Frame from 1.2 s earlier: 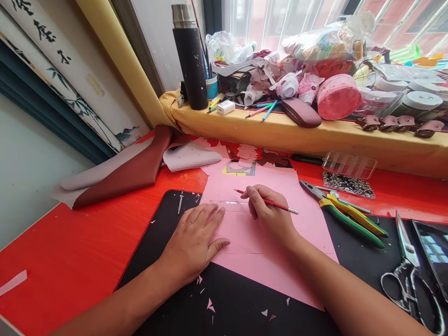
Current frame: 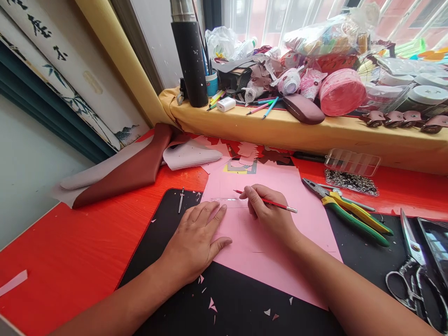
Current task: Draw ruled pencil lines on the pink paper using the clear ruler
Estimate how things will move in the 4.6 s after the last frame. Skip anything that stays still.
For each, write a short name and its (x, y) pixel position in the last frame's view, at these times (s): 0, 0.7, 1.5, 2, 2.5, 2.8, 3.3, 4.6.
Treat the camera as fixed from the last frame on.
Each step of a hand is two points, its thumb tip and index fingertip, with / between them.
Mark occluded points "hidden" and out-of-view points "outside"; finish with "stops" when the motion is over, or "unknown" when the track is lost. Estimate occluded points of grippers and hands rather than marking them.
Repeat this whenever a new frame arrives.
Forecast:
red pencil: (265, 201) (265, 200) (264, 200) (264, 200) (264, 200) (264, 199) (263, 199) (247, 184)
right hand: (244, 186)/(242, 202) (243, 187)/(241, 203) (243, 185)/(242, 202) (243, 185)/(242, 201) (244, 186)/(241, 201) (243, 186)/(240, 201) (243, 186)/(240, 201) (227, 173)/(230, 196)

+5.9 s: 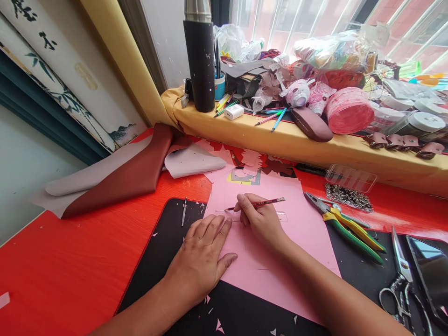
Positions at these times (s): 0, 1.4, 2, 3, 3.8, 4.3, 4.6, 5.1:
red pencil: (255, 204) (277, 210) (281, 213) (277, 213) (278, 213) (279, 212) (282, 210) (286, 209)
clear ruler: (241, 216) (249, 217) (249, 218) (249, 218) (249, 218) (249, 218) (250, 216) (248, 231)
left hand: (233, 248)/(231, 220) (231, 246)/(231, 220) (228, 246)/(230, 221) (179, 299)/(195, 265) outside/(229, 324) (227, 248)/(229, 239) (232, 245)/(235, 220) (229, 250)/(231, 238)
right hand: (236, 192)/(237, 213) (260, 197)/(255, 216) (264, 199)/(257, 215) (260, 202)/(254, 216) (258, 201)/(253, 216) (261, 200)/(255, 216) (264, 198)/(256, 213) (269, 195)/(261, 211)

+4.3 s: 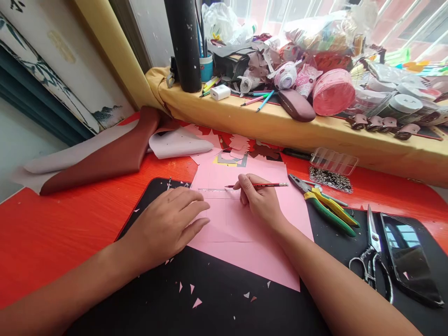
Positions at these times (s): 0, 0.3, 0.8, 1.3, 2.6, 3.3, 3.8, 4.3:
red pencil: (256, 186) (260, 184) (264, 183) (264, 183) (263, 197) (289, 223) (285, 224) (287, 227)
clear ruler: (227, 194) (231, 194) (227, 205) (221, 207) (228, 259) outside stops
pink paper sheet with pencil lines: (239, 217) (239, 217) (239, 217) (239, 217) (230, 227) (227, 230) (223, 226) (224, 211)
left hand: (204, 219)/(207, 213) (212, 220)/(217, 198) (207, 224)/(212, 214) (201, 216)/(201, 213) (224, 315)/(224, 254) (220, 201)/(218, 187) (219, 197)/(216, 185) (207, 188)/(203, 181)
right hand: (239, 173)/(235, 192) (241, 171)/(236, 190) (247, 169)/(241, 187) (246, 169)/(240, 187) (246, 180)/(239, 197) (277, 201)/(259, 214) (272, 204)/(256, 218) (271, 206)/(257, 221)

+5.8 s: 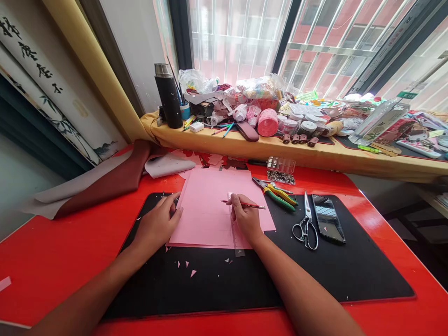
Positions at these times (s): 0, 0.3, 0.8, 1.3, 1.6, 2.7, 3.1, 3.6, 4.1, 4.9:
red pencil: (243, 204) (245, 202) (249, 200) (246, 201) (244, 199) (252, 198) stops
clear ruler: (235, 225) (234, 222) (227, 221) (217, 214) (219, 213) (225, 206) (225, 203) stops
left hand: (182, 207)/(183, 195) (230, 250)/(237, 234) (224, 251)/(226, 244) (209, 236)/(217, 226) (202, 222)/(216, 219) (214, 232)/(217, 215) stops
right hand: (232, 193)/(227, 206) (234, 191)/(229, 204) (240, 188)/(234, 201) (235, 189)/(231, 202) (233, 188)/(229, 202) (239, 188)/(236, 203) (237, 189)/(235, 205) (240, 187)/(237, 202) (237, 187)/(235, 203) (236, 188)/(234, 204)

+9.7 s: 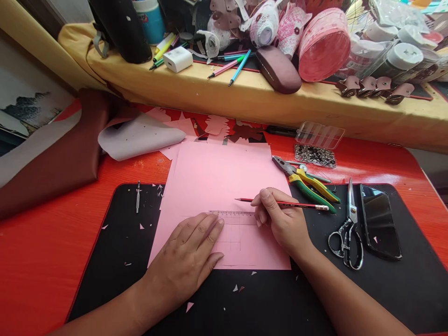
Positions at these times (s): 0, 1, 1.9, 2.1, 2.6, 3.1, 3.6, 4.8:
red pencil: (281, 203) (283, 202) (266, 211) (258, 209) (257, 209) (257, 211) (274, 212) (291, 209)
right hand: (260, 188)/(252, 208) (262, 186)/(254, 206) (241, 197)/(236, 218) (234, 197)/(231, 218) (233, 197)/(233, 218) (230, 198)/(232, 220) (248, 200)/(248, 222) (268, 194)/(262, 213)

